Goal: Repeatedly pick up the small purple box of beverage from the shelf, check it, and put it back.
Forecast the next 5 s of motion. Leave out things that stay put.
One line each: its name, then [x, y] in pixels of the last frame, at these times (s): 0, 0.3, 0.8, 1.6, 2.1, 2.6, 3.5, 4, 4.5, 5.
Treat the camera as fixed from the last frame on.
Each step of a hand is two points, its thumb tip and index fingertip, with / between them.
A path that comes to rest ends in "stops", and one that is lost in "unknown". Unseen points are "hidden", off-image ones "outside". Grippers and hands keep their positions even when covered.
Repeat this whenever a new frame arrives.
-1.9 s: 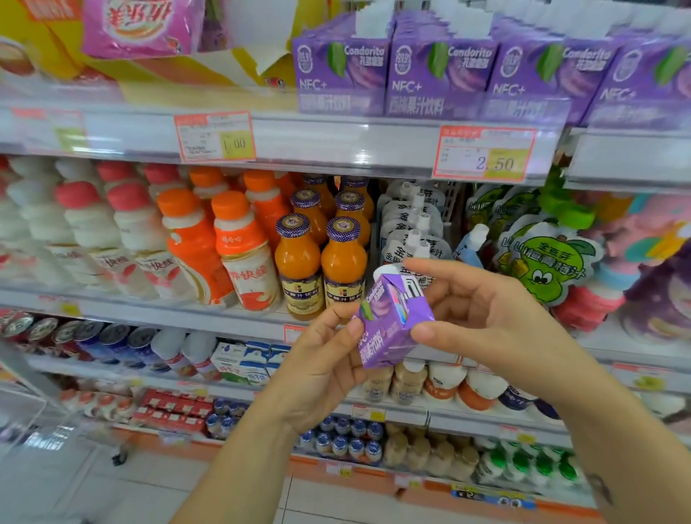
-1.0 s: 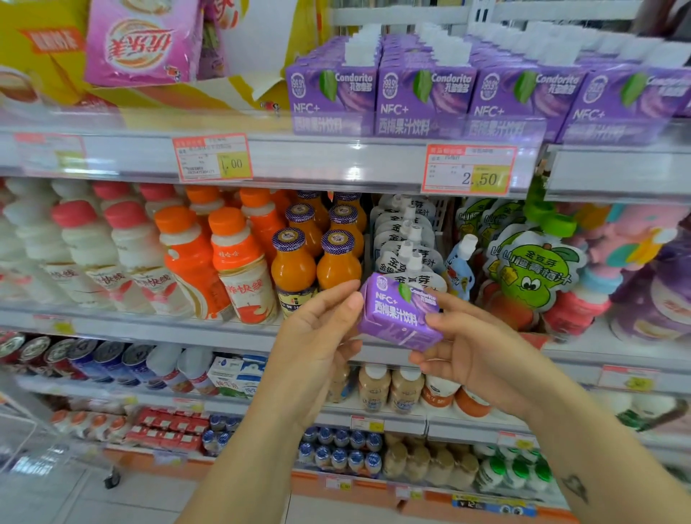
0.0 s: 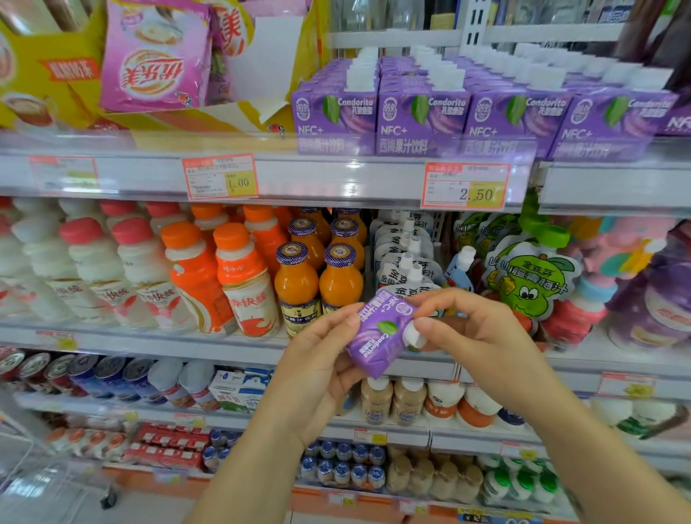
small purple juice carton with white cap: [381, 332] [382, 326] [376, 312] outside [412, 41] [404, 54] hidden hidden hidden hidden
small purple juice carton with white cap: hidden hidden hidden hidden hidden hidden [418, 19] [422, 44] [428, 339] [441, 393]
left hand: [359, 316]/[373, 304] [365, 327]/[360, 289] [354, 307]/[358, 277] outside [353, 34]/[356, 69] [347, 31]/[354, 67] [345, 20]/[362, 45] [404, 50]/outside [440, 327]/[426, 300] [430, 412]/[403, 382]
right hand: [418, 326]/[409, 320] [418, 331]/[409, 284] [416, 297]/[401, 270] outside [412, 29]/[407, 5] [400, 25]/[405, 64] outside outside [466, 322]/[451, 282] [469, 400]/[454, 357]

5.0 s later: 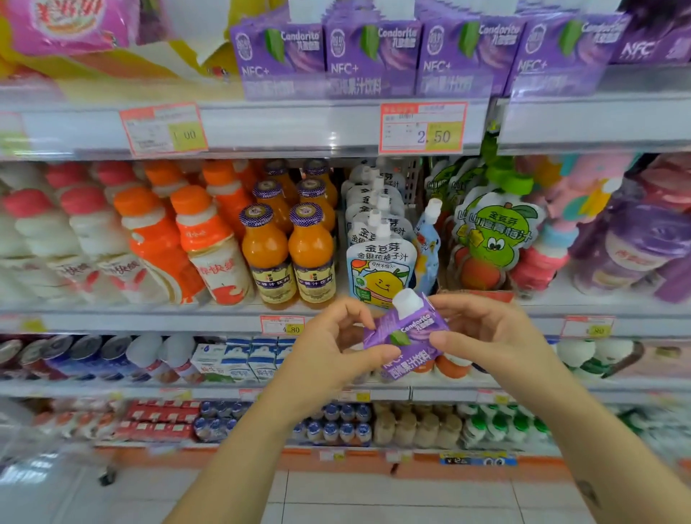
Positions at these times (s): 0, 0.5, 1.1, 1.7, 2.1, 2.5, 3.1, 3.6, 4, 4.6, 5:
small purple juice carton with white cap: [406, 337] [390, 304] [402, 301] [400, 292] [383, 273] [377, 265] [351, 244] [349, 46] outside outside [365, 7]
left hand: [396, 355]/[370, 331] [371, 301]/[378, 292] [409, 302]/[438, 329] [381, 281]/[398, 282] [390, 289]/[377, 248] [356, 267]/[351, 229] [343, 257]/[340, 220] outside/[348, 14] outside outside outside
right hand: [431, 341]/[418, 303] [417, 317]/[400, 269] [423, 255]/[429, 301] [425, 245]/[386, 257] [420, 246]/[383, 263] [395, 304]/[388, 249] [382, 268]/[370, 194] [393, 39]/[356, 11] outside outside outside/[375, 2]

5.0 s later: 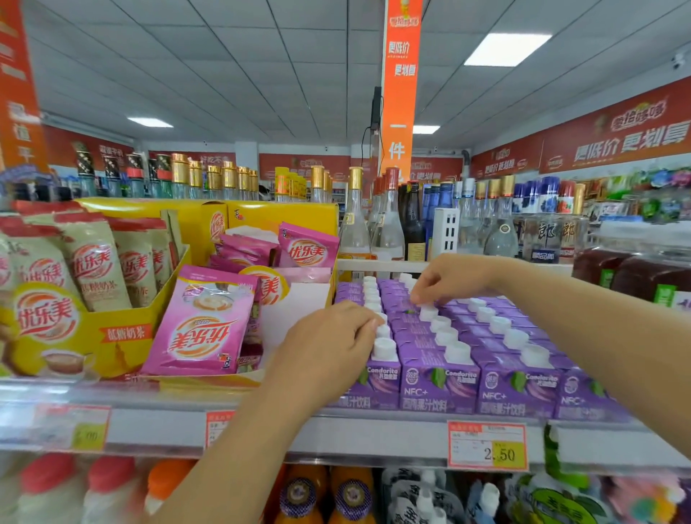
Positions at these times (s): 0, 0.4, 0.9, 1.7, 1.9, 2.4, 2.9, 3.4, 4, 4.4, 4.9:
small purple juice carton with white cap: hidden [400, 297] [404, 264] outside outside outside outside outside outside outside outside
left hand: [372, 315]/[383, 314] [373, 314]/[384, 312] [383, 312]/[383, 322] outside/[435, 505] outside outside outside outside outside outside outside
right hand: [409, 297]/[414, 305] [406, 282]/[423, 286] [410, 234]/[409, 229] outside/[490, 494] outside outside outside outside outside outside outside

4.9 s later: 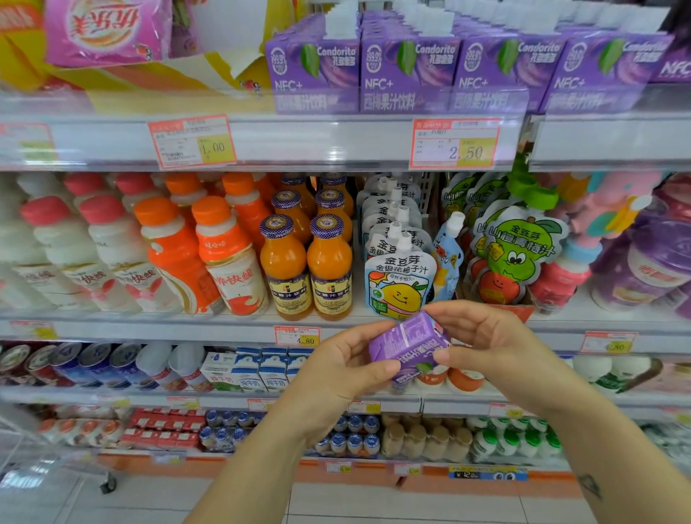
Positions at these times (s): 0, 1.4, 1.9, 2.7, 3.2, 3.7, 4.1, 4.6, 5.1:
small purple juice carton with white cap: [409, 347] outside outside [384, 5] hidden hidden hidden hidden hidden
small purple juice carton with white cap: hidden hidden hidden hidden [385, 5] outside [384, 53] [414, 347] [431, 353]
left hand: [399, 367]/[399, 325] outside outside/[319, 4] outside outside outside [378, 92]/outside [400, 362]/[395, 330] [409, 346]/[413, 321]
right hand: [436, 364]/[418, 319] outside outside outside outside outside [436, 44]/outside [443, 356]/[430, 323] [453, 348]/[447, 331]

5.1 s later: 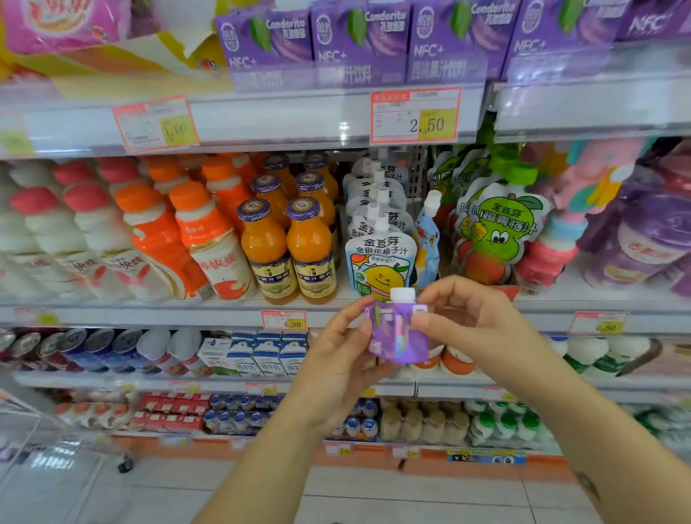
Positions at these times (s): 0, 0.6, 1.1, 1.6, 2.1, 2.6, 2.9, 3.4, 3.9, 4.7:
small purple juice carton with white cap: [397, 331] [394, 308] [375, 313] [374, 297] [368, 300] [361, 248] [346, 142] outside outside outside
left hand: [378, 324]/[385, 300] [391, 320]/[396, 293] [367, 316]/[381, 306] [370, 313]/[363, 273] [347, 294]/[344, 280] [321, 233]/[355, 251] [330, 141]/[325, 82] outside outside outside
right hand: [413, 323]/[412, 308] [415, 296]/[403, 288] [413, 300]/[398, 283] [406, 294]/[381, 274] [399, 285]/[374, 274] [384, 247]/[374, 225] [388, 124]/[364, 128] outside outside outside

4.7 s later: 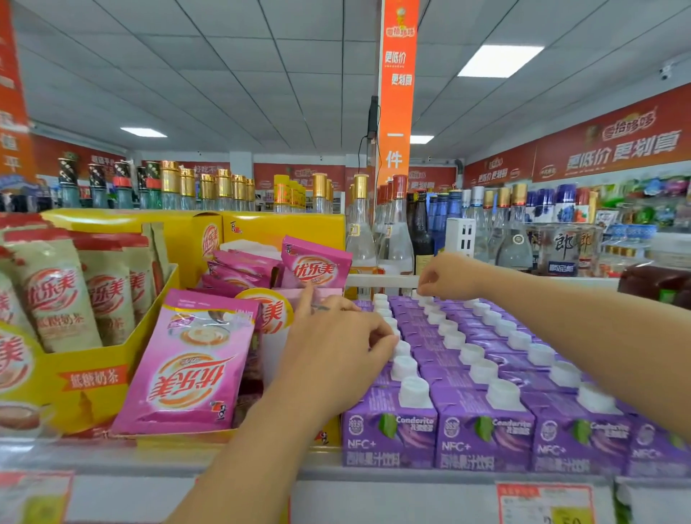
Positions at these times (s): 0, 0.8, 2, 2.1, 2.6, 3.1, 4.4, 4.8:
small purple juice carton with white cap: hidden [424, 275] outside outside outside outside outside outside
left hand: [400, 322]/[394, 325] [396, 317]/[396, 314] outside outside outside outside outside outside
right hand: [415, 288]/[422, 293] [438, 252]/[439, 244] outside outside outside outside outside outside

